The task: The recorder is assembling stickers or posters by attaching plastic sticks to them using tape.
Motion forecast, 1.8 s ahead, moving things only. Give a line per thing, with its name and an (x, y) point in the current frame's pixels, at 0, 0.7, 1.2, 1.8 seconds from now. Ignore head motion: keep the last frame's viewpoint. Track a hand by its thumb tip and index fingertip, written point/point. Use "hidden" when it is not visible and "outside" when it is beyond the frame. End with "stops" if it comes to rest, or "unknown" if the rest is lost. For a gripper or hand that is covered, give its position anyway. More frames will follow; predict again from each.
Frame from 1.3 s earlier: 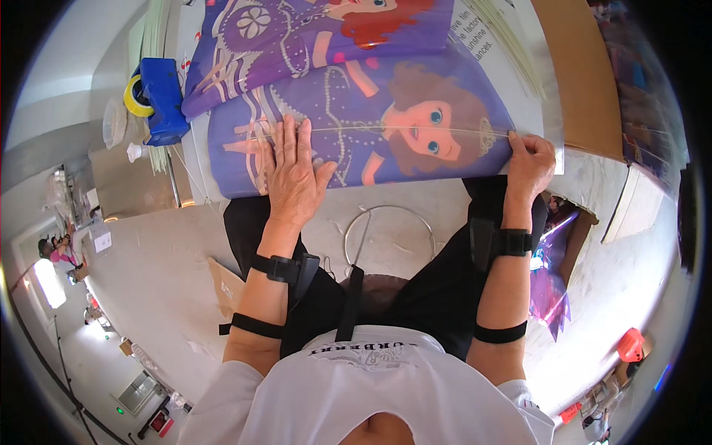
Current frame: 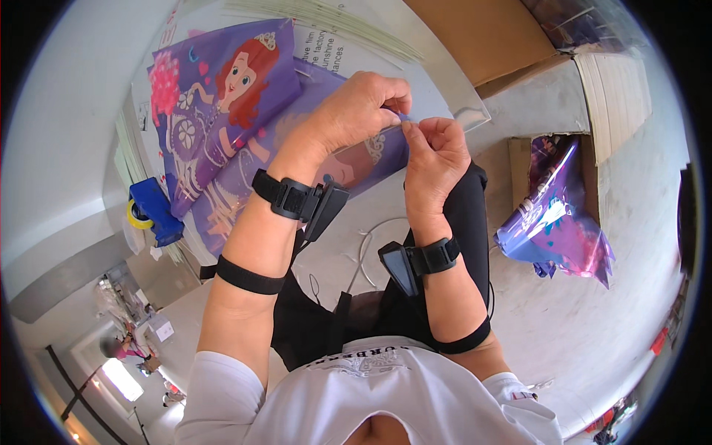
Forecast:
purple princess-print plastic sheet: (306, 150) (309, 151) (300, 173) (274, 191)
thin pale plastic stick: (332, 155) (328, 150) (310, 173) (260, 189)
left hand: (393, 119)/(401, 108) (390, 118)/(388, 114) (311, 161)/(301, 154) (300, 176)/(284, 152)
right hand: (410, 123)/(422, 124) (401, 118)/(405, 130) (368, 173)/(401, 181) (339, 140)/(328, 129)

